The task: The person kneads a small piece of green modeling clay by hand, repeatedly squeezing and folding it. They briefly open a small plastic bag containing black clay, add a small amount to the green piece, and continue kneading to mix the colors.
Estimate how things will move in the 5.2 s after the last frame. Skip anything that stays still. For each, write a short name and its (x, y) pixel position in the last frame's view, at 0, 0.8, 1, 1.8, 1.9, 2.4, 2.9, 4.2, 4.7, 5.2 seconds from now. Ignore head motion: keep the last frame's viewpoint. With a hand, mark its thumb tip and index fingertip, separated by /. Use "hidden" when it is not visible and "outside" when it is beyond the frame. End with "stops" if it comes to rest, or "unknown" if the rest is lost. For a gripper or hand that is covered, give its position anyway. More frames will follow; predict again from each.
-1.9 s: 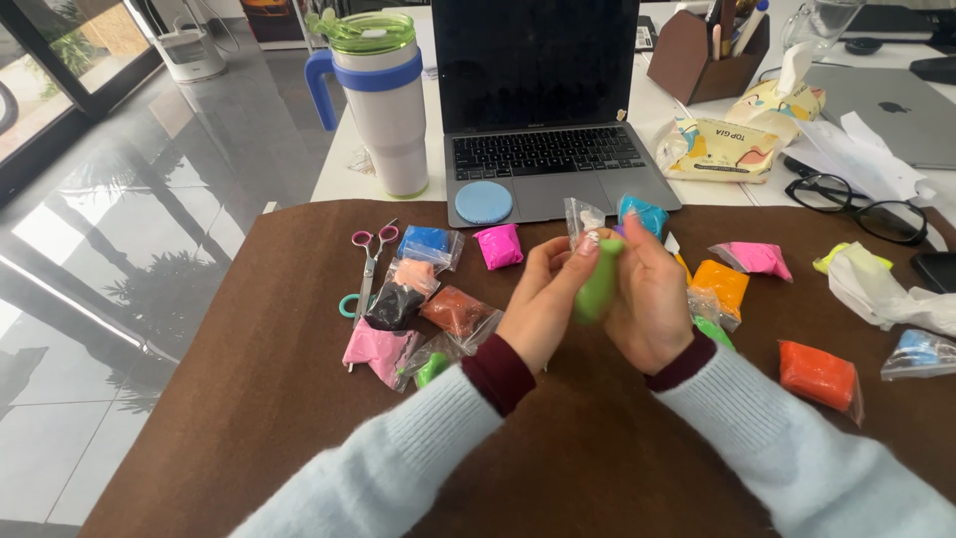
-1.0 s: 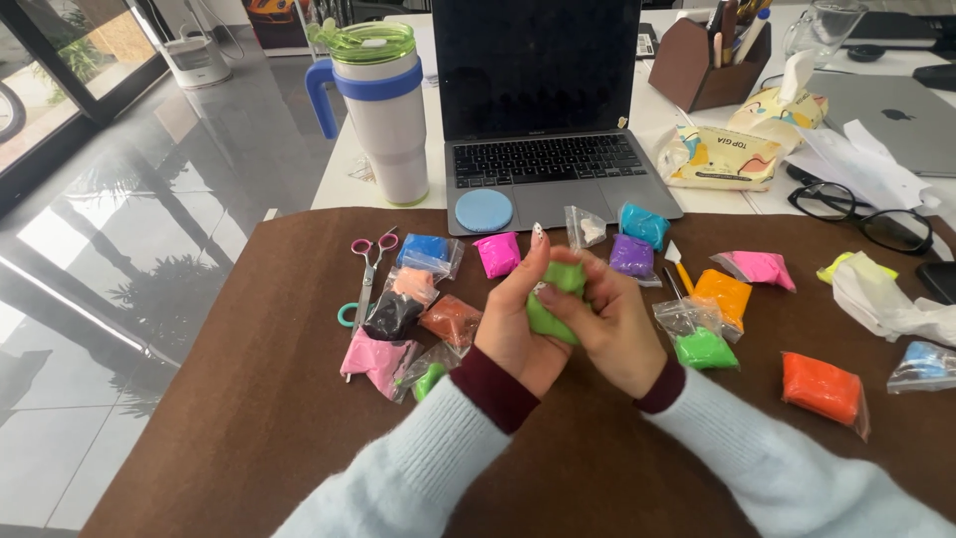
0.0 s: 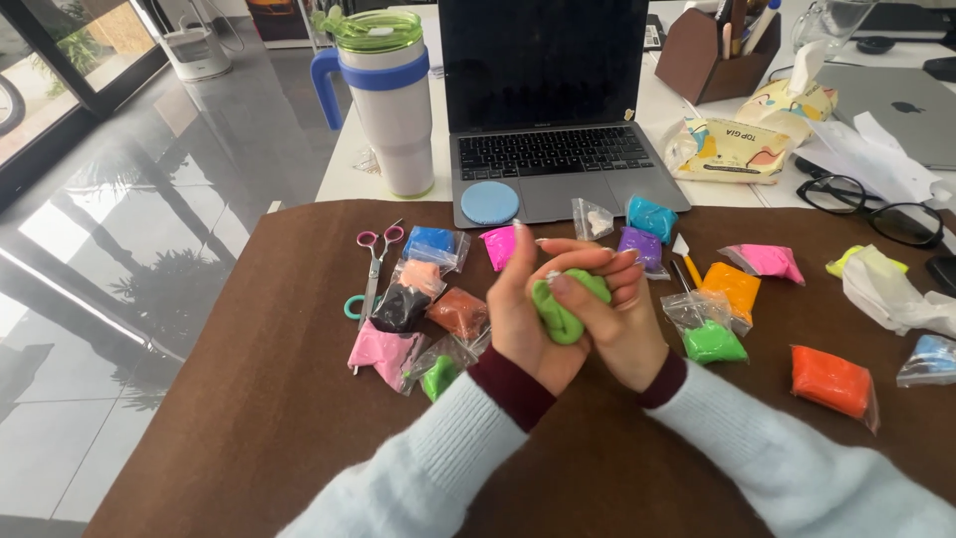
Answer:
green clay lump: (568, 303) (541, 298) (566, 300) (563, 297) (562, 298) (542, 323) (579, 273) (541, 380) (578, 433) (633, 422)
left hand: (519, 226)/(608, 253) (524, 223)/(570, 231) (551, 235)/(602, 241) (557, 233)/(620, 250) (555, 232)/(617, 253) (549, 233)/(548, 315) (548, 228)/(572, 202) (548, 331)/(573, 345) (508, 329)/(583, 432) (644, 415)/(629, 467)
right hand: (538, 286)/(534, 261) (571, 381)/(537, 223) (546, 327)/(550, 247) (567, 259)/(545, 267) (561, 263)/(539, 267) (546, 326)/(545, 248) (552, 267)/(558, 201) (584, 391)/(621, 292) (578, 530)/(608, 362) (661, 411)/(613, 345)

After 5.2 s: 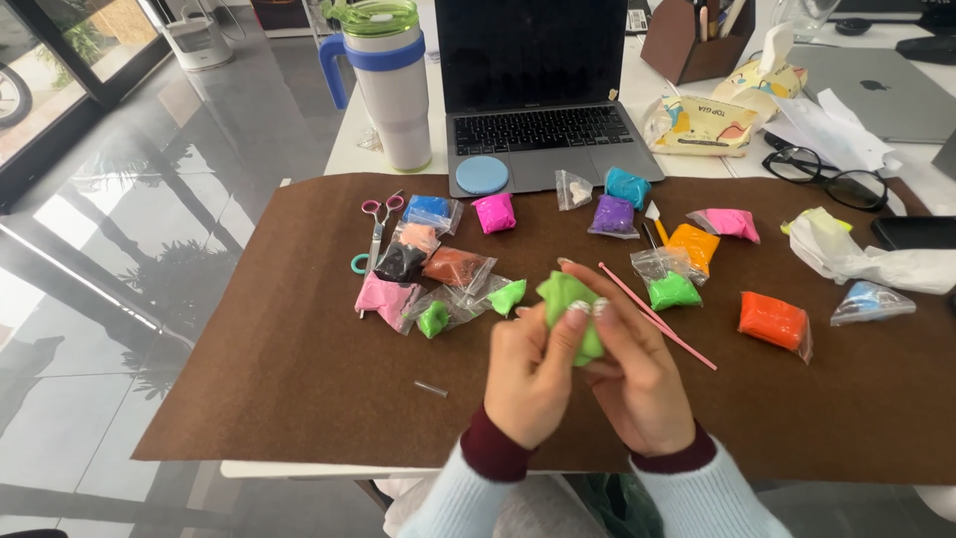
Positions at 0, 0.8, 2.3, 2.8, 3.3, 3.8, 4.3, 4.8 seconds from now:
green clay lump: (572, 314) (594, 347) (606, 363) (579, 285) (561, 231) stops
bag with small green clay piece: (435, 315) (435, 315) (435, 315) (439, 316) (471, 334) (486, 347) (778, 204) (756, 185)
left hand: (582, 310)/(573, 353) (600, 368)/(587, 353) (627, 394)/(566, 286) (451, 342)/(440, 302) (461, 313)/(461, 302) (488, 314)/(492, 321) (631, 261)/(636, 246) (670, 245)/(655, 254)
right hand: (597, 310)/(567, 269) (612, 308)/(648, 360) (560, 369)/(535, 341) (514, 310)/(526, 255) (482, 310)/(502, 320) (510, 335)/(529, 344) (755, 245)/(818, 230) (680, 248)/(687, 263)

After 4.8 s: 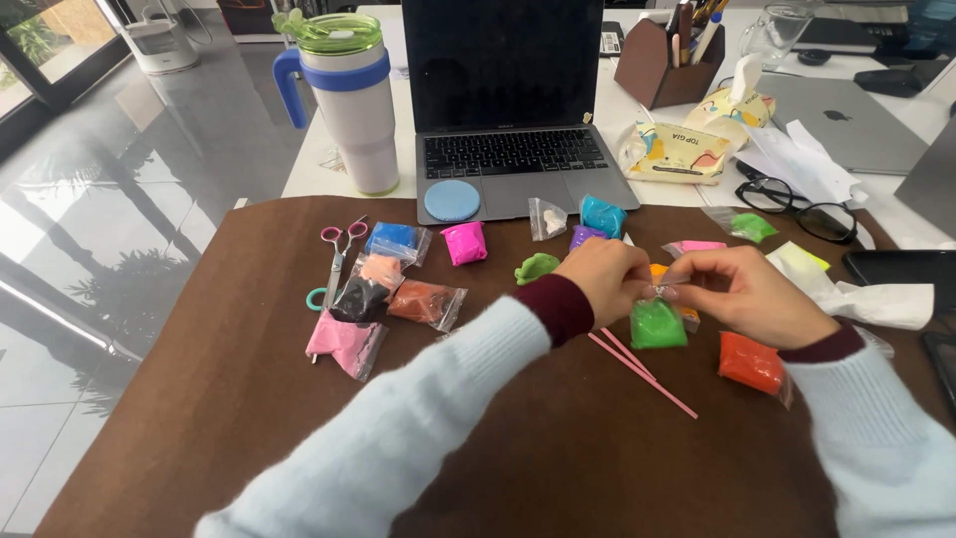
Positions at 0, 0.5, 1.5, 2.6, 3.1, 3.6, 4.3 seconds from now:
bag of bright green clay: (656, 318) (683, 336) (732, 287) stops
bag of brown clay: (423, 303) (423, 303) (474, 292) (455, 342) (445, 373) (452, 362) (421, 352)
left hand: (650, 287)/(634, 296) (634, 321)/(617, 321) (470, 268)/(482, 265) (451, 296)/(450, 303) (468, 325)/(459, 341) (471, 318)/(472, 323) (433, 304)/(424, 319)
right hand: (660, 293)/(668, 309) (690, 295)/(688, 310) (504, 282)/(501, 278) (481, 310)/(480, 318) (469, 342)/(498, 358) (483, 319)/(498, 342) (520, 285)/(499, 268)

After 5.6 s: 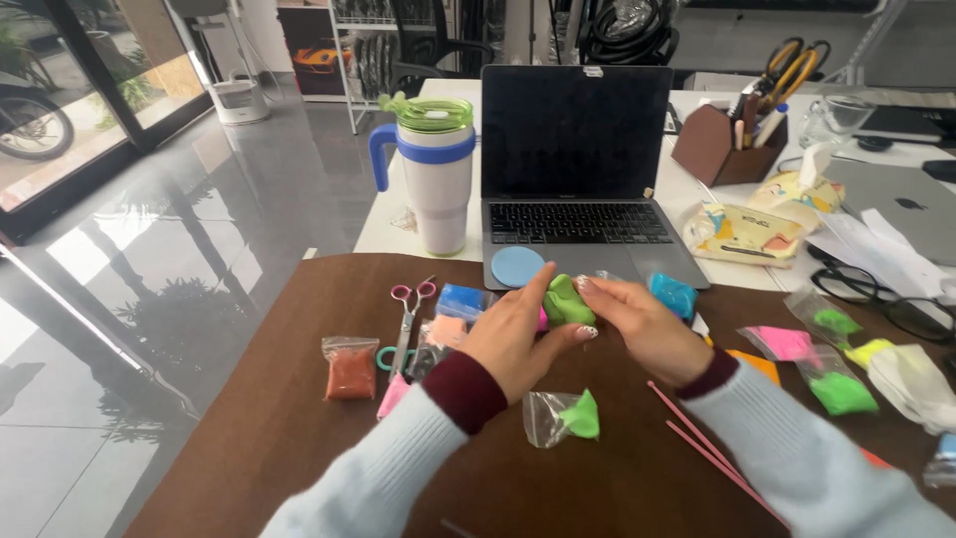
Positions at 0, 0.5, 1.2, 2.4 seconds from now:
green clay lump: (568, 303) (590, 333) (599, 358) (612, 365)
bag of black clay: (426, 360) (426, 360) (426, 360) (559, 365)
left hand: (584, 334)/(545, 270) (626, 366)/(594, 310) (618, 369)/(596, 403) (561, 393)/(573, 326)
right hand: (584, 281)/(554, 281) (601, 306)/(594, 330) (599, 328)/(614, 383) (581, 368)/(588, 370)

